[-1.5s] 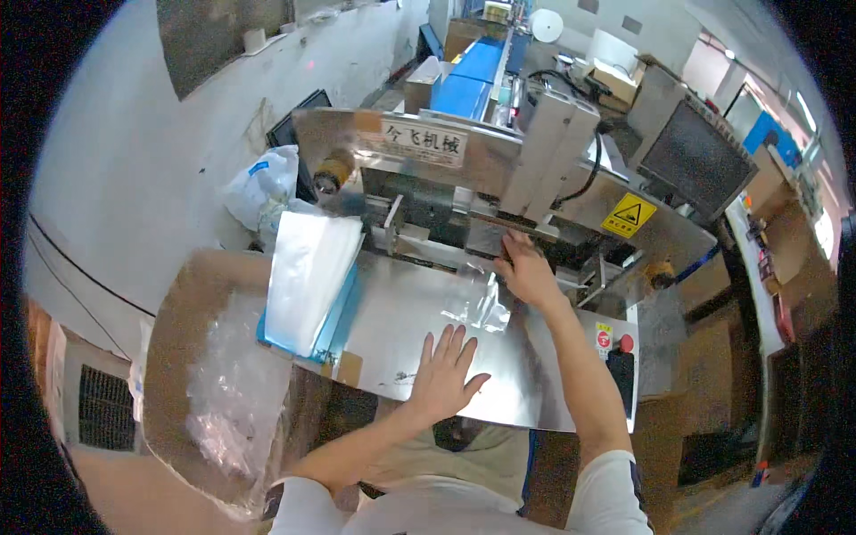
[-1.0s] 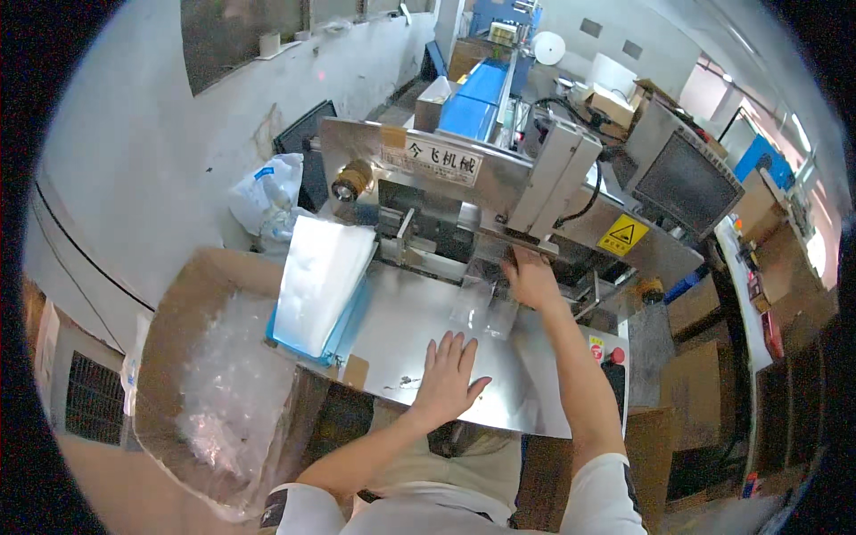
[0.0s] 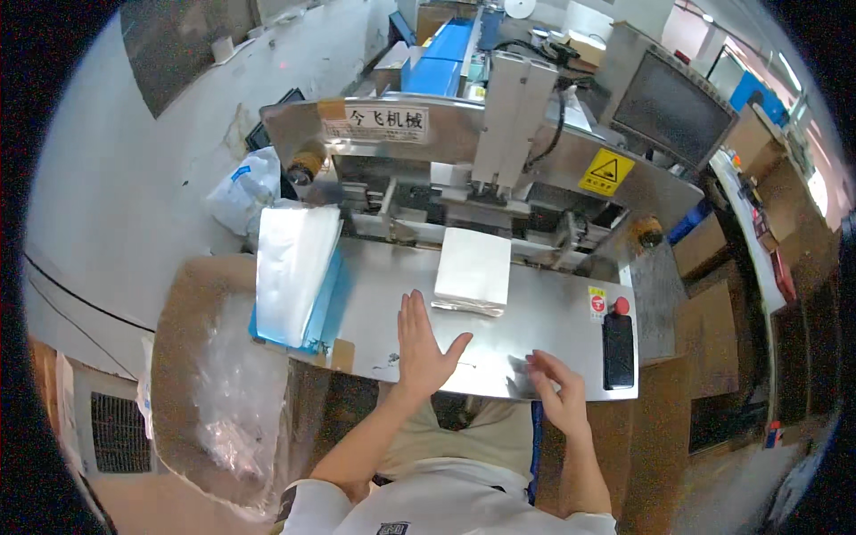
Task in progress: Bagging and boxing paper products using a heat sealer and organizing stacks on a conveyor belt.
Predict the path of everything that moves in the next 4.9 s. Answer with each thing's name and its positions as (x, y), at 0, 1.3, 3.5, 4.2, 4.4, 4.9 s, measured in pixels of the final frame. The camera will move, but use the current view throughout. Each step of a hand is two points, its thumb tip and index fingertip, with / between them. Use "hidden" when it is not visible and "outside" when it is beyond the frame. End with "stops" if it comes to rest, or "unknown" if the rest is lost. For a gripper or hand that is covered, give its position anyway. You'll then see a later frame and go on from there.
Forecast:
clear plastic napkin bag: (473, 273) (519, 353) hidden hidden hidden hidden
left hand: (471, 338)/(420, 297) (524, 393)/(527, 358) (203, 338)/(192, 345) (491, 374)/(480, 341) (492, 388)/(481, 373) (623, 494)/(608, 488)
right hand: (543, 373)/(542, 351) (538, 357)/(561, 329) (640, 439)/(644, 430) (612, 456)/(615, 451) (595, 460)/(597, 453) (586, 508)/(584, 500)

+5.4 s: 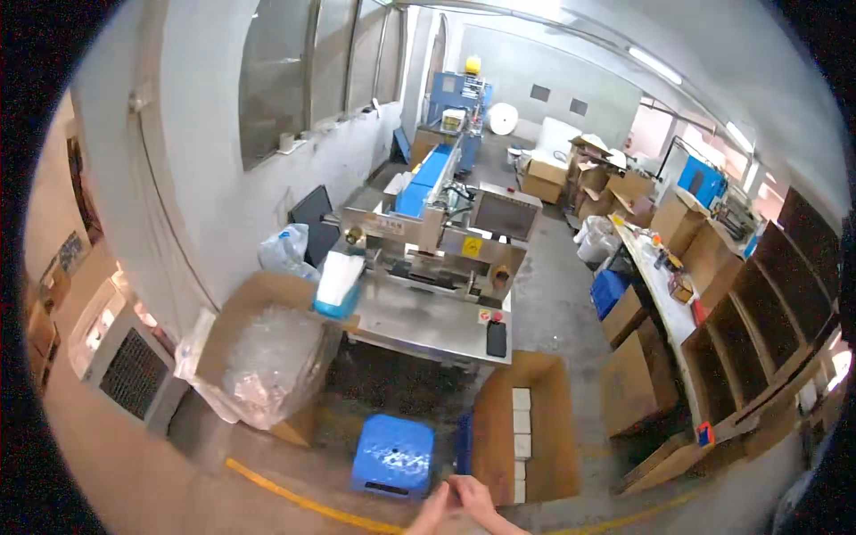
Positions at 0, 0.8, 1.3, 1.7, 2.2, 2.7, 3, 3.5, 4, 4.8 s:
left hand: (453, 485)/(462, 487) outside (666, 454)/(659, 455) (675, 348)/(671, 350) (647, 289)/(642, 293) (638, 223)/(641, 226) (615, 207)/(615, 210) (583, 188)/(582, 191) (549, 156)/(547, 160) (487, 124)/(484, 126)
right hand: (468, 483)/(460, 479) (621, 533)/(616, 532) (654, 498)/(652, 498) (667, 424)/(666, 427) (642, 306)/(640, 307) (632, 293)/(633, 298) (617, 281)/(617, 284) (569, 202)/(568, 204) (572, 208)/(573, 209) (518, 162)/(518, 164)

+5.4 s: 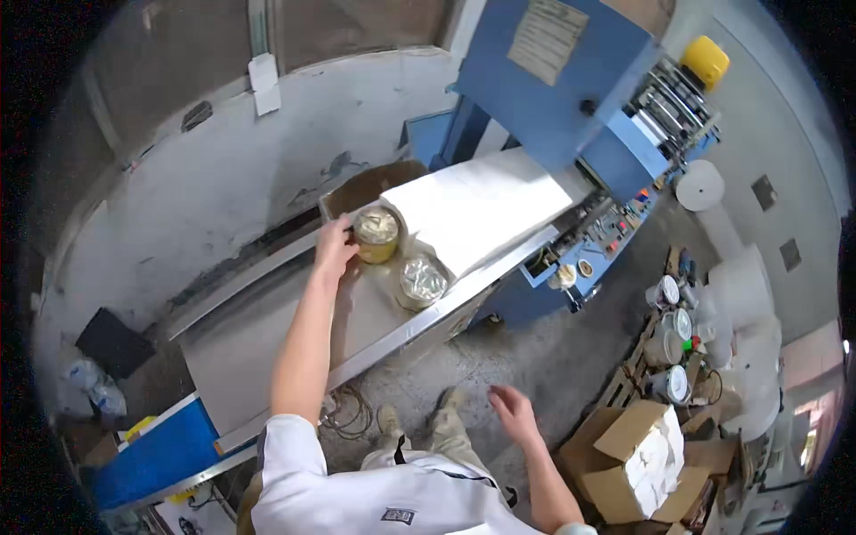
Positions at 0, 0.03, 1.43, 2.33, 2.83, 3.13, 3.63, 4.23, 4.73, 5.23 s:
tape-wrapped cylindrical weight: (421, 282) (421, 282) (515, 294) (473, 294) (518, 286) (529, 280) (503, 279) (508, 274) (533, 266) (543, 261)
stack of white paper napkins: (441, 251) (441, 251) (434, 247) (235, 402) (235, 388) stops
stack of white paper napkins: hidden hidden (459, 241) (459, 241) (459, 241) (459, 234) (378, 301) (278, 356) stops
left hand: (341, 224)/(344, 228) (344, 222)/(348, 226) (448, 255)/(416, 246) (195, 407)/(194, 400) (475, 232)/(433, 237) (479, 236)/(437, 231) (364, 315)/(345, 301) (306, 356)/(262, 350) (500, 221)/(459, 225) (496, 232)/(456, 217)
right hand: (493, 406)/(494, 398) (483, 388)/(484, 378) (540, 285)/(507, 261) (491, 274)/(467, 266) (545, 264)/(507, 261) (552, 260)/(517, 257) (528, 255)/(491, 253) (532, 252)/(499, 247) (559, 247)/(522, 246) (565, 241)/(528, 241)

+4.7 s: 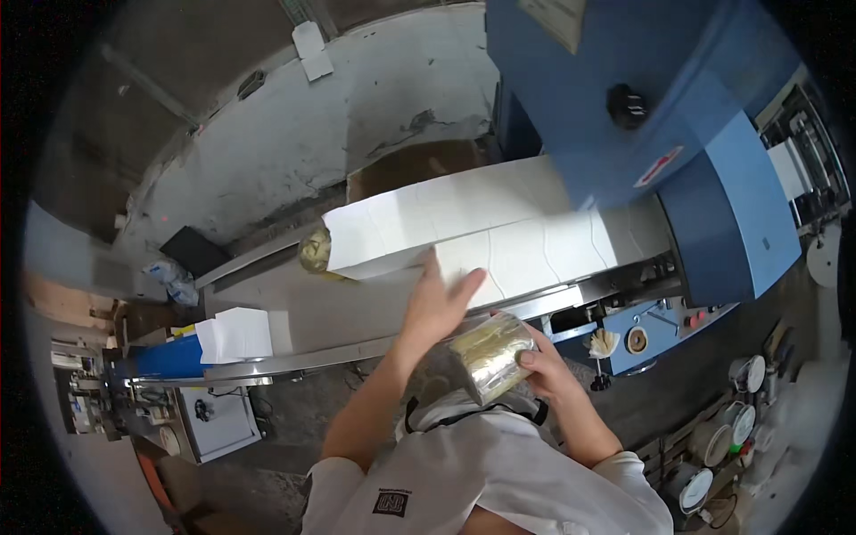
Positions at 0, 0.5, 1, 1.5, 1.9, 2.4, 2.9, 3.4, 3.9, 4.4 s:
tape-wrapped cylindrical weight: (492, 357) (513, 355) (496, 339) (509, 345) (531, 353) (566, 354) (543, 351) (514, 353) (557, 350) (581, 351)
stack of white paper napkins: (464, 263) (466, 265) (320, 316) (278, 324) (268, 330) stops
stack of white paper napkins: (518, 259) (518, 259) (518, 259) (518, 259) (518, 259) (518, 252) (379, 299) (320, 319) (311, 321) (311, 321)
left hand: (477, 277)/(438, 259) (479, 284)/(435, 248) (303, 327)/(307, 303) (327, 328)/(319, 312) (471, 282)/(454, 272) (528, 269)/(482, 240) (362, 313)/(361, 288) (403, 326)/(391, 317) (549, 257)/(518, 247) (567, 254)/(526, 230)
right hand: (524, 358)/(499, 321) (545, 352)/(515, 315) (521, 337)/(505, 302) (528, 347)/(519, 309) (564, 350)/(533, 315) (602, 349)/(569, 316) (576, 345)/(541, 312) (546, 348)/(518, 314) (595, 348)/(561, 313) (616, 346)/(586, 315)

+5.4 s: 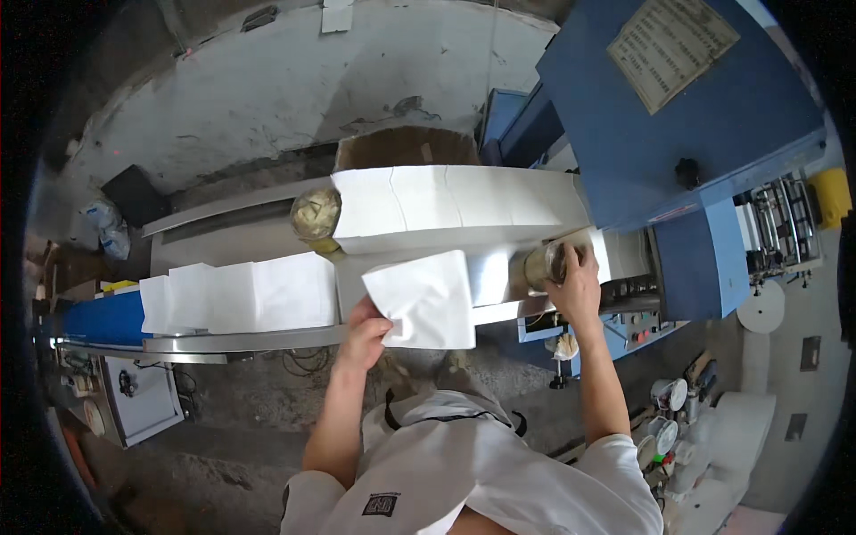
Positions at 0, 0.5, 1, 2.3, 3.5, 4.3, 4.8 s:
stack of white paper napkins: (423, 301) (459, 399) (469, 507) (171, 516) hidden (68, 333) (57, 338)
left hand: (389, 326)/(401, 284) (421, 382)/(447, 359) (434, 499)/(434, 448) (189, 505)/(185, 487) (100, 412)/(104, 405) (142, 444)/(149, 446) (126, 426)/(129, 426)
right hand: (552, 279)/(573, 243) (519, 372)/(485, 361) (461, 513)/(489, 463) (193, 499)/(197, 457) (80, 360)/(83, 346) (80, 322)/(87, 314) (79, 321)/(83, 319)

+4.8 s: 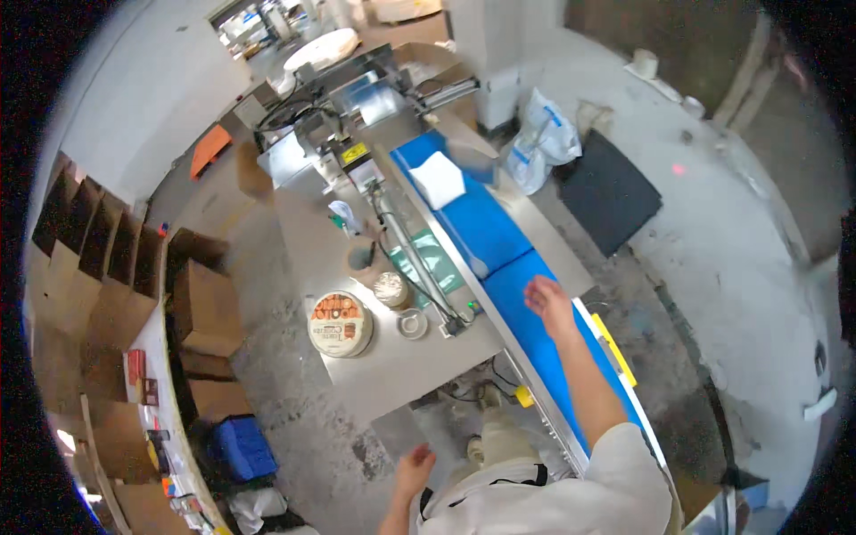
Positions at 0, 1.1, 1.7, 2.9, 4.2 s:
stack of white paper napkins: outside outside outside (516, 310) (419, 155)
left hand: (437, 456)/(431, 447) (673, 530)/(663, 513) (664, 528)/(666, 511) (432, 445)/(432, 436) (431, 453)/(429, 460)

